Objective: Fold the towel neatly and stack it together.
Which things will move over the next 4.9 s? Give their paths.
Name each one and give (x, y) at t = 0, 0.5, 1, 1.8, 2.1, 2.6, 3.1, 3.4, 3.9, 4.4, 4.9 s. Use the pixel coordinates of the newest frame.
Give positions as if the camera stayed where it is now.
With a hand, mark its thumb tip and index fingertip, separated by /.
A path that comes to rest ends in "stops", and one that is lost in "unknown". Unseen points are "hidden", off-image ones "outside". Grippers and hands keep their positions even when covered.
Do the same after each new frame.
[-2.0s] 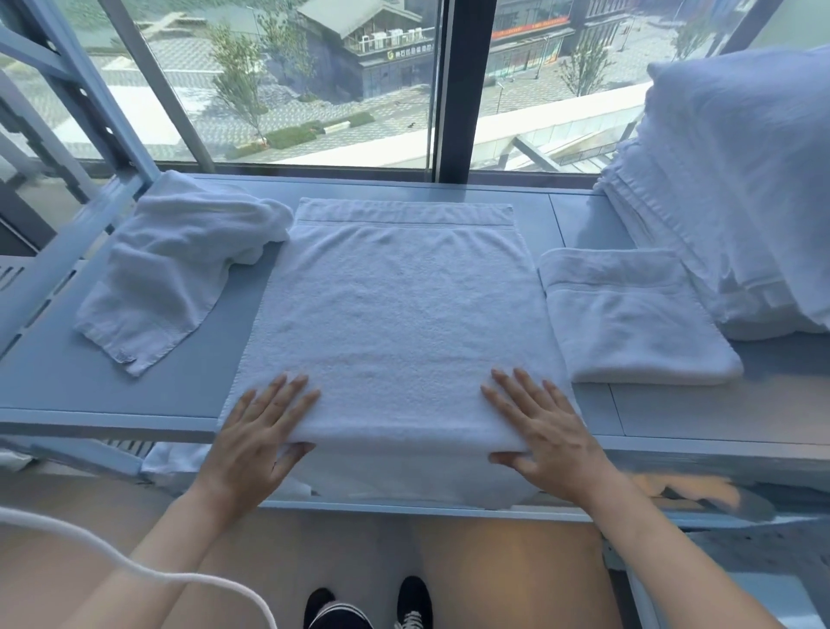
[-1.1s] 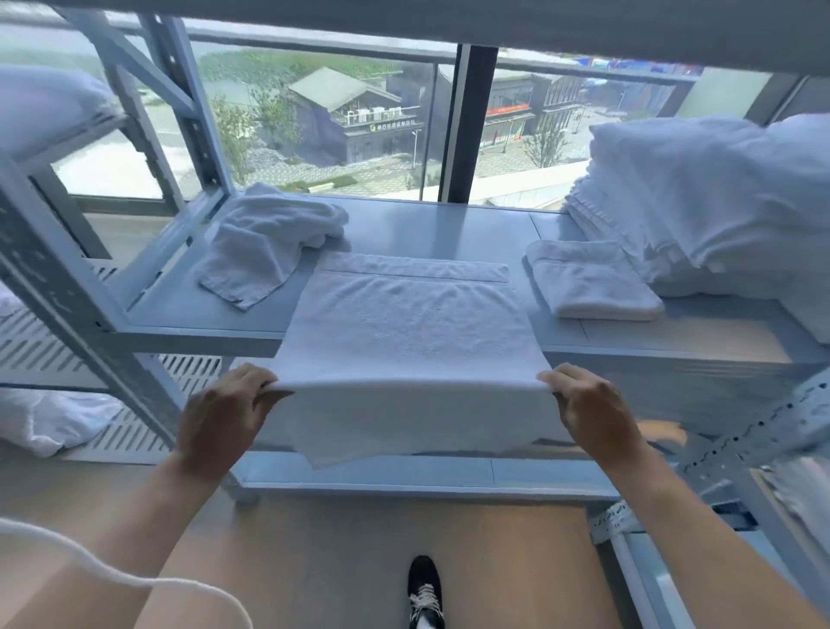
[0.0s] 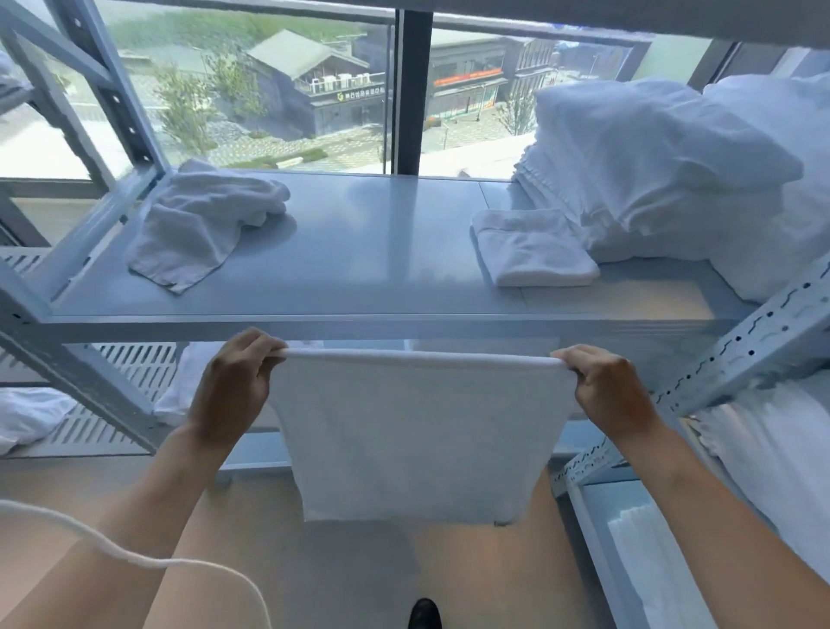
white terry towel with label: (418, 431) (392, 328) (365, 309) (352, 307) (358, 305) (367, 296) (373, 286) (365, 278) (372, 266) (378, 257) (376, 238)
left hand: (276, 355)/(278, 353) (240, 305)/(259, 291) (244, 276)/(261, 257) (328, 298)/(329, 285) (338, 305)/(333, 285) (345, 286)/(342, 264) (351, 239)/(348, 223) (351, 273)/(347, 254) (343, 294)/(337, 272) (353, 258)/(346, 239) (371, 290)/(374, 278)
right hand: (583, 375)/(557, 358) (524, 305)/(502, 292) (476, 277)/(462, 267) (462, 283)/(455, 269) (440, 283)/(429, 260) (406, 288)/(408, 266) (403, 242)/(405, 226) (412, 240)/(411, 226) (413, 293)/(418, 268) (414, 255)/(420, 237) (387, 284)/(384, 267)

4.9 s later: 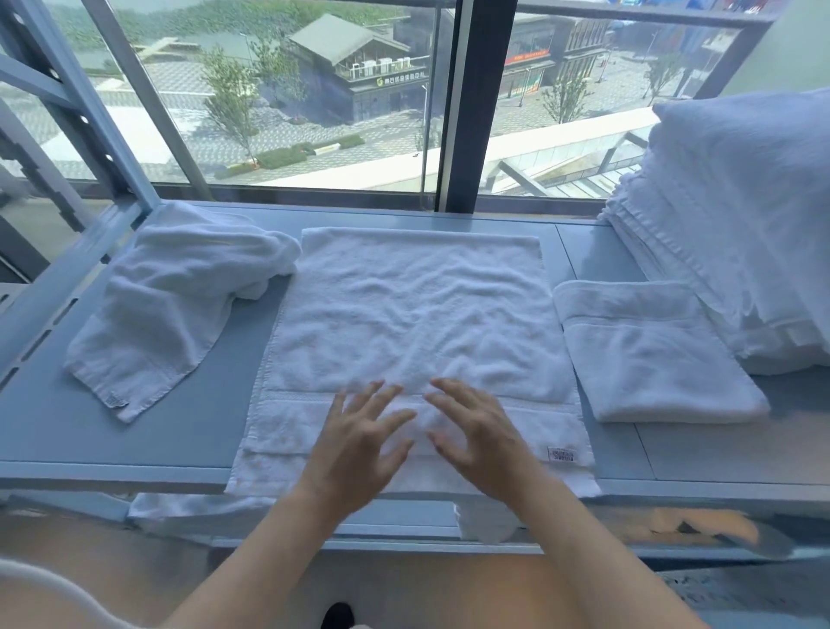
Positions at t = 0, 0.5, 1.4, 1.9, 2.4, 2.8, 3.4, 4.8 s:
white terry towel with label: (418, 350) (420, 352) (419, 357) (413, 361) (414, 354) (411, 353) (412, 344) (400, 374)
left hand: (407, 439)/(411, 413) (303, 448)/(322, 427) (258, 413)/(277, 393) (271, 465)/(297, 437) (251, 412)/(271, 396) (259, 468)/(285, 446) (232, 466)/(260, 442) (365, 385)/(351, 345)
right hand: (431, 431)/(428, 395) (557, 466)/(521, 426) (579, 421)/(553, 397) (562, 465)/(531, 434) (577, 417)/(552, 396) (561, 464)/(535, 433) (588, 488)/(552, 449) (447, 330)/(453, 300)

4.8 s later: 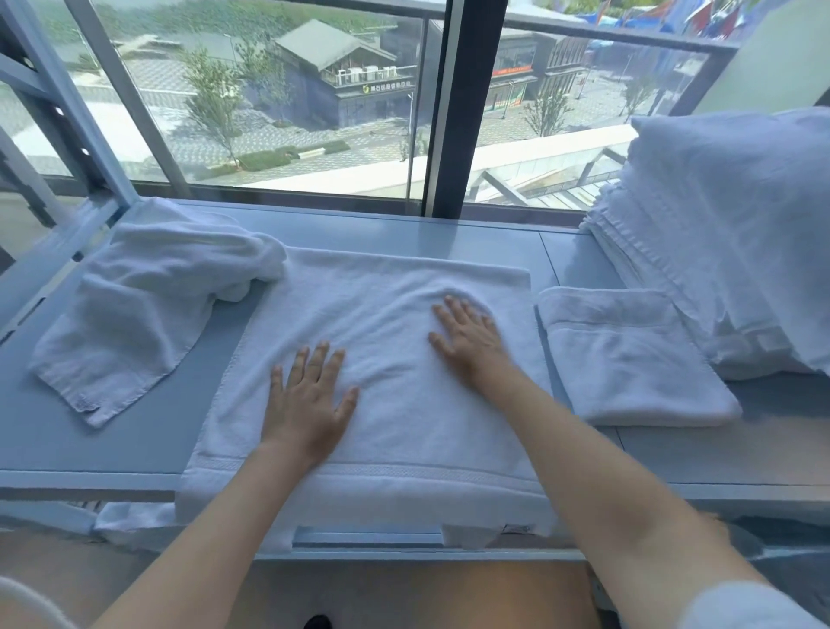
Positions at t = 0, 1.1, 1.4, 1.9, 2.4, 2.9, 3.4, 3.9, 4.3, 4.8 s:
white terry towel with label: (386, 376) (397, 384) (392, 382) (379, 387) (386, 397) (375, 434) (377, 436) (381, 436) (386, 434) (389, 435)
left hand: (351, 386)/(337, 346) (327, 303)/(315, 278) (300, 285)/(273, 262) (287, 311)/(276, 287) (297, 381)/(292, 346) (308, 482)/(312, 426) (378, 457)/(369, 406) (408, 484)/(394, 423) (382, 460)/(373, 405) (301, 500)/(283, 433)
right hand: (433, 332)/(440, 303) (400, 368)/(400, 329) (393, 365)/(395, 326) (379, 373)/(378, 332) (466, 392)/(466, 352) (463, 472)/(465, 420) (430, 443)/(431, 400) (417, 473)/(426, 414) (431, 459)/(435, 403) (486, 505)/(487, 429)

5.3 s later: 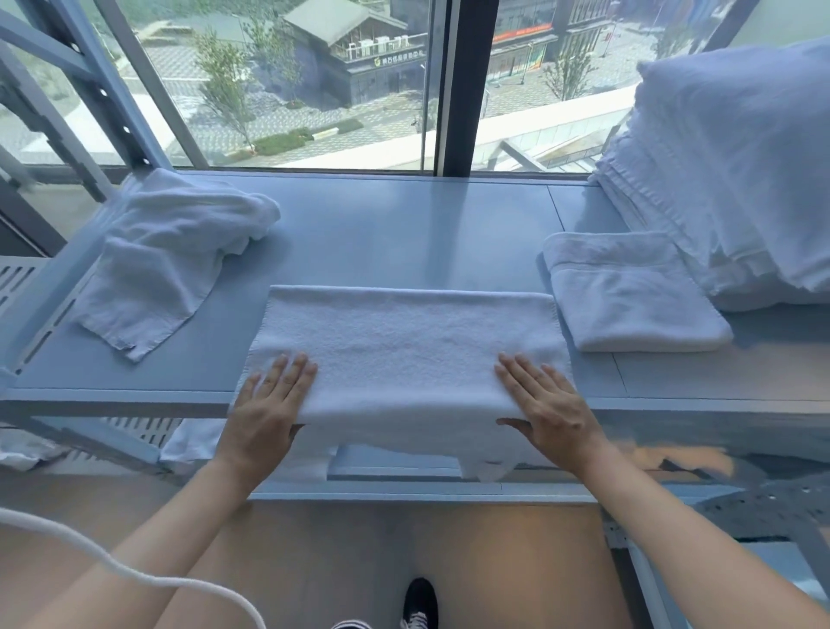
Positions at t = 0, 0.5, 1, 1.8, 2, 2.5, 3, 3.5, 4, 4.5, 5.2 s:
white terry towel with label: (409, 370) (361, 492) outside (401, 440) (396, 406) (372, 340) (364, 331) (375, 336) (389, 329) (391, 275) (394, 317)
left hand: (295, 417)/(306, 367) (214, 548)/(199, 550) outside (220, 440)/(243, 426) (219, 393)/(249, 373) (238, 282)/(265, 262) (366, 382)/(370, 343) (379, 408)/(383, 364) (271, 395)/(303, 355) (272, 178)/(289, 176) (241, 388)/(286, 349)
right hand: (500, 413)/(503, 365) (551, 482)/(525, 471) outside/(575, 610) (577, 394)/(555, 389) (562, 357)/(537, 348) (517, 292)/(501, 265) (389, 374)/(396, 335) (421, 406)/(406, 362) (524, 380)/(486, 353) (510, 178)/(505, 187) (549, 353)/(511, 340)

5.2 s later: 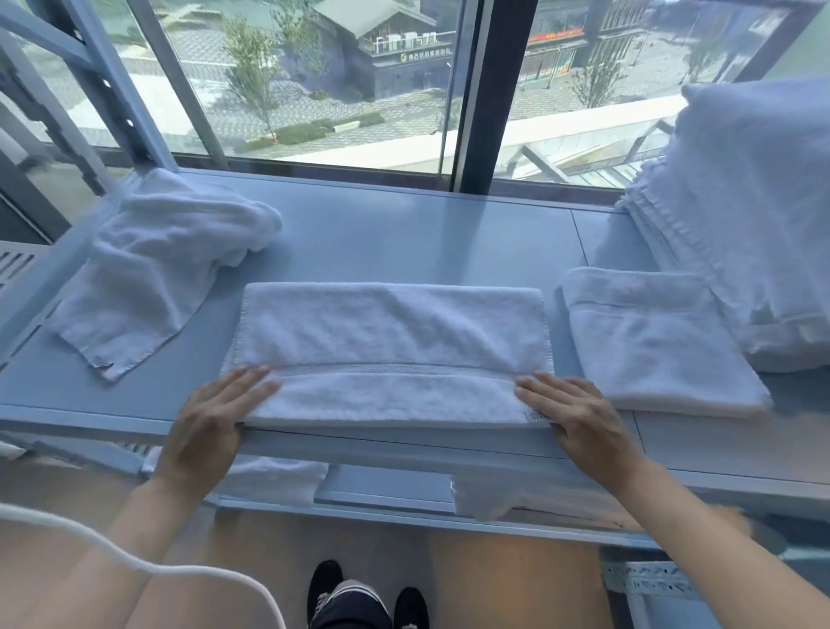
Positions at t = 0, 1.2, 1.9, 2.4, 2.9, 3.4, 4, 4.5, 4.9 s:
white terry towel with label: (393, 354) (388, 352) (392, 370) (417, 378) (425, 412) (426, 420) (261, 628) outside (438, 494)
left hand: (219, 424)/(272, 380) (312, 336)/(304, 302) (339, 372)/(315, 370) (386, 382)/(385, 340) (398, 470)/(394, 409) (375, 464)/(391, 430) outside outside (394, 469)/(388, 449)
right hand: (562, 408)/(520, 388) (472, 333)/(487, 300) (399, 353)/(425, 316) (413, 381)/(409, 340) (448, 469)/(451, 403) (451, 477)/(453, 426) outside/(331, 600) outside/(399, 627) (507, 468)/(489, 441)

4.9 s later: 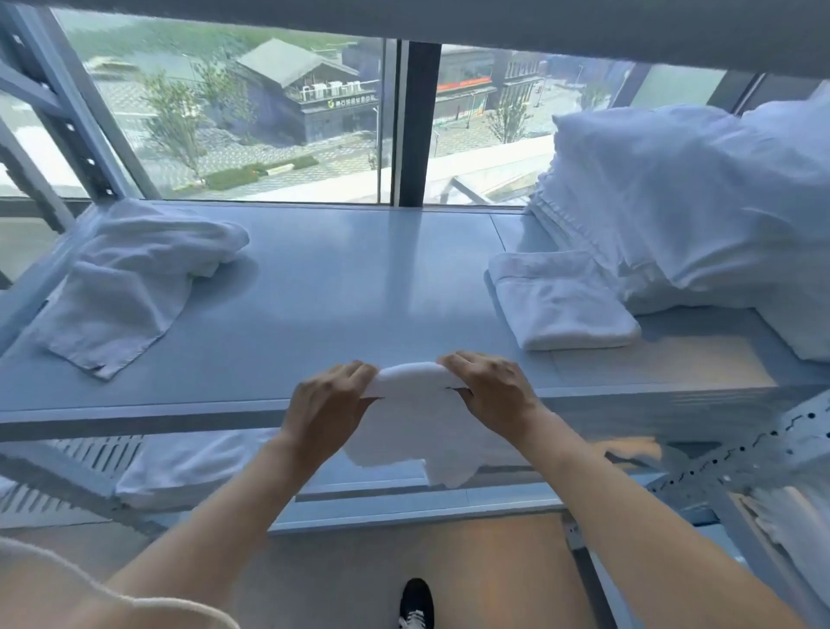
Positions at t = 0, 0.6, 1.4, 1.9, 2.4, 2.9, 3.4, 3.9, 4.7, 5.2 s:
white terry towel with label: (411, 409) (403, 342) (392, 328) (377, 326) (368, 322) (361, 327) (354, 328) (368, 335) (437, 314) (386, 326)
folded white towel: (559, 300) (559, 300) (559, 300) (559, 300) (559, 300) (559, 300) (559, 300) (559, 300) (559, 294) (522, 297)
left hand: (375, 394)/(369, 379) (319, 307)/(332, 287) (341, 381)/(361, 346) (298, 353)/(337, 333) (303, 333)/(334, 329) (331, 335)/(333, 345) (330, 347)/(337, 315) (337, 355)/(341, 324) (413, 323)/(396, 301) (354, 344)/(338, 316)
right hand: (460, 383)/(444, 366) (429, 293)/(424, 262) (382, 388)/(394, 352) (418, 393)/(405, 349) (414, 388)/(397, 342) (421, 381)/(397, 340) (396, 368)/(392, 321) (380, 310)/(391, 284) (516, 311)/(523, 288) (449, 315)/(450, 302)

